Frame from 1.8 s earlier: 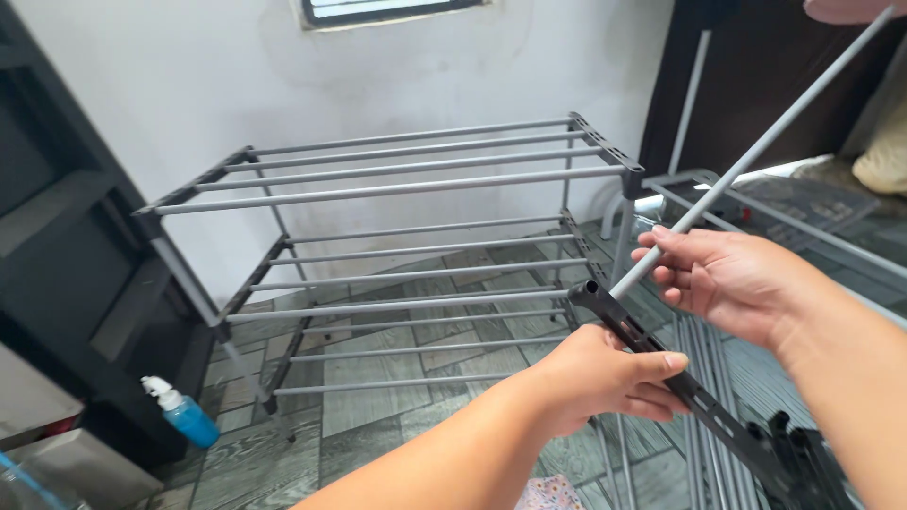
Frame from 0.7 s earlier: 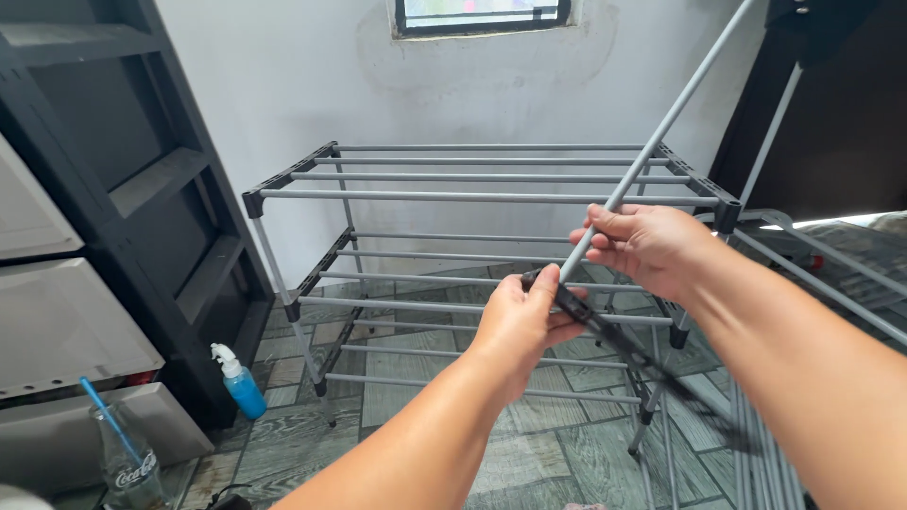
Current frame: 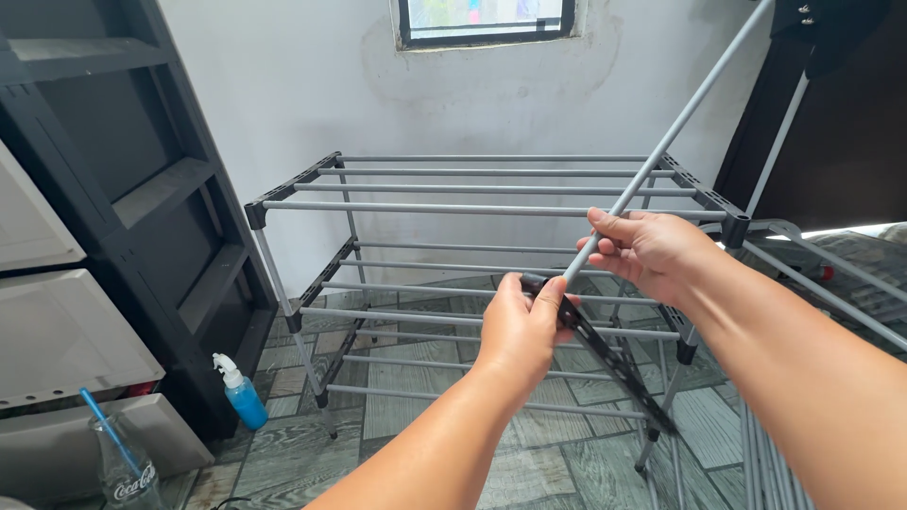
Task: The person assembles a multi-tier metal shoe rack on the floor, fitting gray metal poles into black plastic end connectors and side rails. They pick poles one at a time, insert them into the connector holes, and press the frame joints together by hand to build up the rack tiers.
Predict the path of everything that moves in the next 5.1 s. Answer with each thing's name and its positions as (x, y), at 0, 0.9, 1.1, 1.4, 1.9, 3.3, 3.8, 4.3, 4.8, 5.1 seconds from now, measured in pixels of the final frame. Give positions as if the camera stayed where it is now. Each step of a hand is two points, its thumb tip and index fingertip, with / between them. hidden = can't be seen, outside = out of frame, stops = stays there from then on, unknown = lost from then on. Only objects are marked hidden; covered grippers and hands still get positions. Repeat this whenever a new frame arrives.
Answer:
black plastic side rail: (602, 351) (599, 362) (618, 367) (649, 387) (672, 437) (771, 446) outside outside hidden hidden
long gray metal pole: (670, 136) (666, 133) (764, 166) (871, 317) (797, 501) hidden hidden hidden hidden hidden
left hand: (559, 275)/(552, 288) (522, 280)/(528, 298) (534, 283)/(544, 303) (580, 315)/(579, 338) (630, 360)/(619, 380) (731, 361)/(684, 354) (800, 470)/(790, 381) outside/(816, 429) (776, 439)/(760, 354) (662, 365)/(643, 312)
right hand: (595, 212)/(593, 228) (636, 193)/(628, 211) (732, 236)/(724, 259) (852, 416)/(855, 442) outside outside outside outside outside (732, 358)/(747, 335)

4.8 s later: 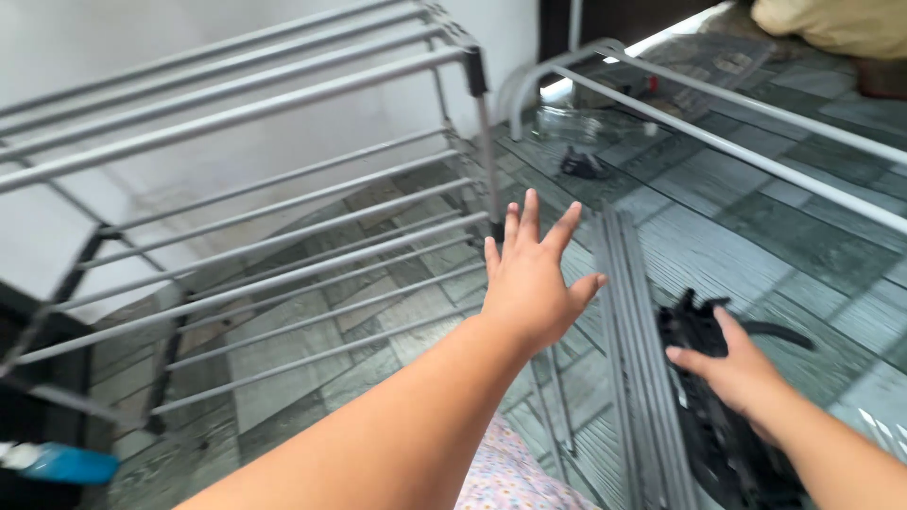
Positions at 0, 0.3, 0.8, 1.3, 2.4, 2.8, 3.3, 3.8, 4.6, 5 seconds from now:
gray metal shoe rack: (276, 220) (276, 220) (276, 220) (282, 213) (334, 189) (277, 228) (304, 240) (320, 203) (358, 214) (349, 205)
pair of long gray metal poles: (553, 390) (553, 390) (553, 390) (553, 390) (553, 390) (553, 390) (553, 390) (452, 357) (604, 361) (720, 402)
short gray metal pole: (488, 156) (488, 156) (488, 156) (501, 162) (365, 246) (215, 329) (242, 318) (352, 241) (351, 254) (348, 261)
short gray metal pole: (438, 78) (438, 78) (438, 78) (439, 66) (532, 110) (449, 152) (463, 142) (486, 135) (516, 126) (520, 103)
left hand: (597, 286)/(572, 206) (479, 258)/(450, 206) (229, 203)/(206, 197) (165, 145)/(160, 170) (304, 225)/(277, 164) (232, 249)/(242, 229) (276, 205)/(275, 229) (407, 205)/(408, 202) (427, 310)/(396, 337) (427, 305)/(397, 319)
right hand: (672, 352)/(717, 312) (557, 217)/(573, 184) (487, 70)/(487, 88) (500, 44)/(488, 62) (372, 99)/(380, 109) (236, 201)/(235, 216) (536, 354)/(538, 351) (499, 398)/(521, 388) (682, 433)/(694, 421) (766, 452)/(783, 450)

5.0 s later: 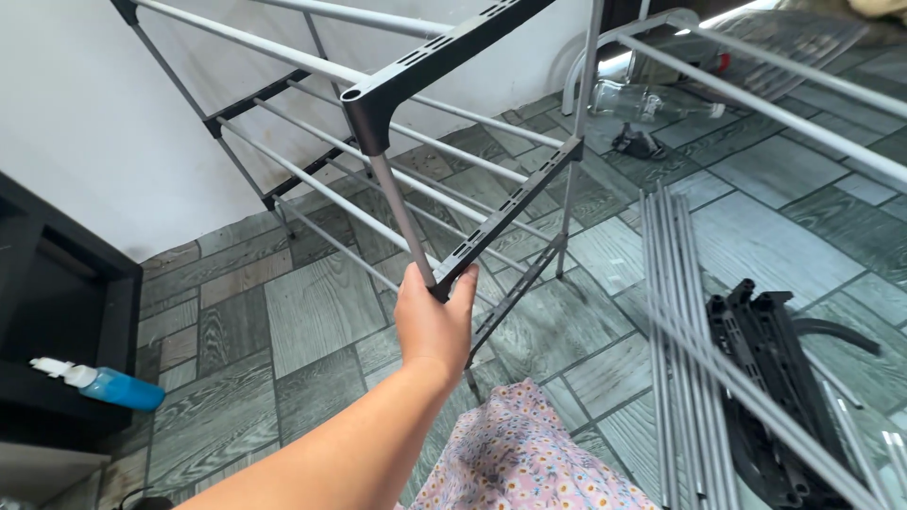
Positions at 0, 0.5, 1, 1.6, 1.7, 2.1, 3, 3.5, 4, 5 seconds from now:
gray metal shoe rack: (404, 163) (409, 163) (411, 167) (385, 152) (385, 152) (364, 175) (341, 171) (333, 180) (333, 204) (300, 203)
pair of long gray metal poles: (751, 397) (708, 325) (705, 322) hidden hidden hidden hidden hidden hidden hidden
short gray metal pole: (402, 217) (407, 216) (405, 214) (424, 222) (424, 222) (361, 253) (237, 258) (151, 261) outside outside
short gray metal pole: (590, 68) (588, 78) (587, 87) (589, 67) (589, 67) (554, 77) (508, 196) (420, 156) (444, 160) (379, 189)
left hand: (472, 269)/(441, 280) (475, 268)/(431, 290) (484, 269)/(440, 282) (450, 249)/(397, 222) (439, 230)/(398, 202) (369, 173)/(372, 165) (286, 49)/(303, 49) (206, 140)/(203, 190) (236, 58)/(195, 55) (402, 71)/(397, 44)
right hand: (792, 452)/(810, 451) (714, 382)/(727, 368) (706, 372)/(710, 326) (589, 184)/(589, 171) (539, 118)/(534, 136) (421, 82)/(420, 137) outside/(352, 17) (501, 82)/(514, 96) (461, 70)/(443, 95) (417, 115)/(431, 123)

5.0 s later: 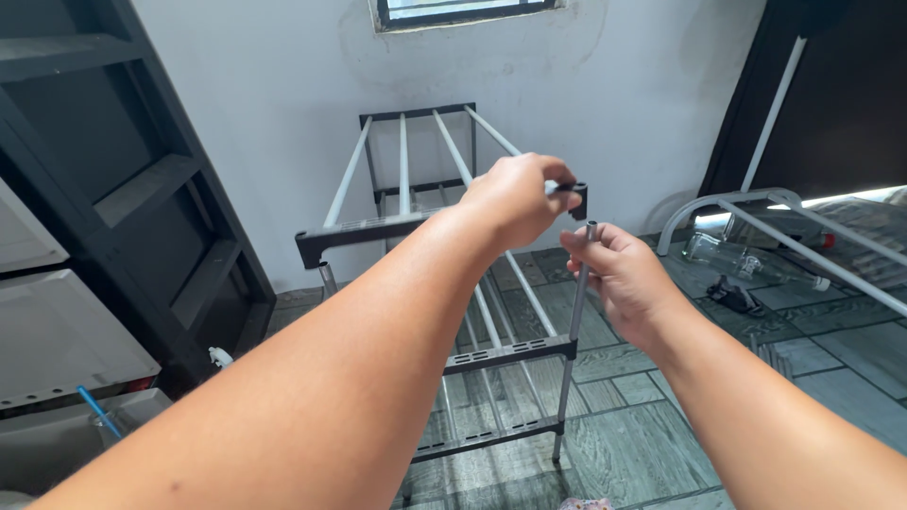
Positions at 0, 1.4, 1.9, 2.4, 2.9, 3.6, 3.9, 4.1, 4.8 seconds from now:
gray metal shoe rack: (453, 276) (493, 265) (497, 267) (479, 272) (477, 259) (492, 255) (491, 254) (490, 251) (489, 236)
short gray metal pole: (329, 283) (471, 308) (520, 317) (506, 320) (506, 298) (551, 295) (555, 296) (557, 289) (561, 261)
short gray metal pole: (581, 283) (713, 199) stops
left hand: (573, 205)/(569, 186) (513, 167)/(520, 201) (542, 188)/(540, 215) (514, 188)/(518, 211) (505, 172)/(519, 193) (535, 136)/(552, 158) (540, 133)/(558, 157) (537, 138)/(556, 161) (541, 94)/(565, 123)
right hand: (569, 234)/(575, 241) (472, 302)/(480, 317) (519, 315)/(531, 341) (512, 343)/(535, 350) (521, 344)/(520, 338) (533, 362)/(562, 354) (547, 368)/(566, 350) (549, 365)/(564, 349) (546, 350)/(569, 341)

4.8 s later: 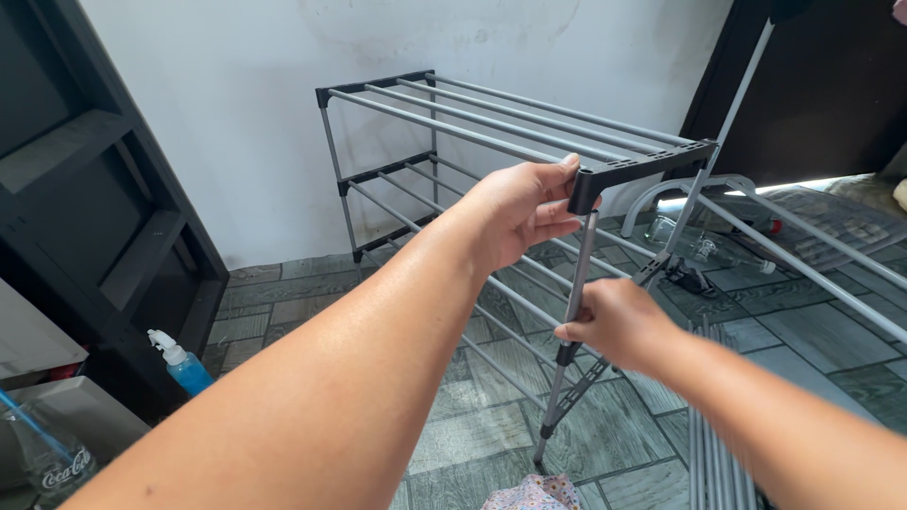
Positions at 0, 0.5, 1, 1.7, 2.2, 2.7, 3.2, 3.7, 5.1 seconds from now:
gray metal shoe rack: (503, 241) (500, 240) (508, 247) (489, 256) (483, 244) (483, 244) (483, 244) (483, 244) (481, 264)
short gray metal pole: (581, 276) (588, 271) (584, 283) (787, 337) (899, 473) outside outside outside hidden
left hand: (573, 159)/(589, 180) (573, 164)/(586, 185) (580, 173)/(594, 194) (567, 225)/(590, 247) (791, 403)/(772, 356) outside/(889, 464) outside/(896, 470) outside/(851, 430) (520, 286)/(534, 286)
right hand: (559, 336)/(576, 329) (567, 328)/(579, 321) (569, 338)/(581, 335) (724, 379)/(717, 391) outside outside outside outside (537, 345)/(527, 356)

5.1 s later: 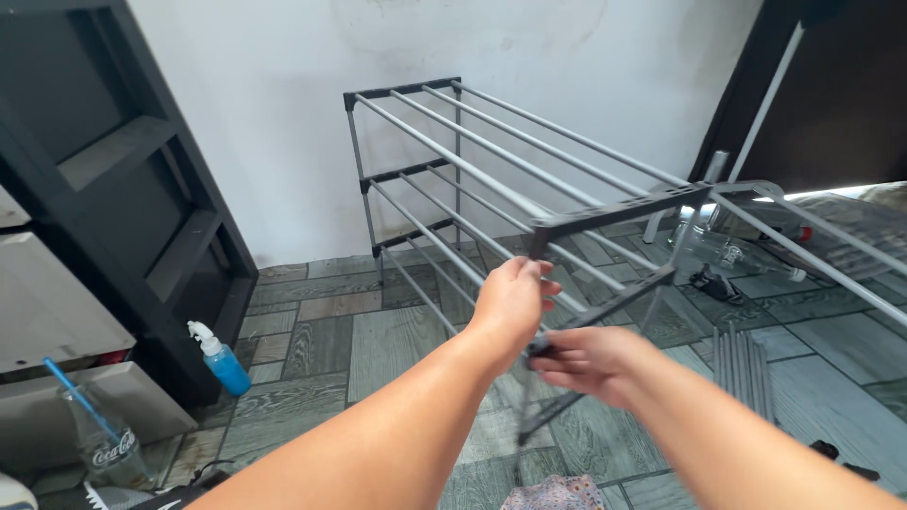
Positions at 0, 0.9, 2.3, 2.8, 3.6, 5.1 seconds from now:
gray metal shoe rack: (496, 255) (462, 250) (438, 267) (435, 266) (430, 258) (486, 317)
short gray metal pole: (696, 213) (618, 249) (587, 269) (585, 265) (614, 273) outside
left hand: (535, 269)/(549, 271) (533, 174)/(535, 199) (515, 354)/(537, 333) (510, 357)/(536, 332) (511, 343)/(533, 327) (893, 488)/(906, 433)
right hand: (553, 332)/(542, 344) (593, 301)/(615, 301) (563, 316)/(573, 320) (564, 313)/(576, 318) (567, 308)/(583, 319) outside

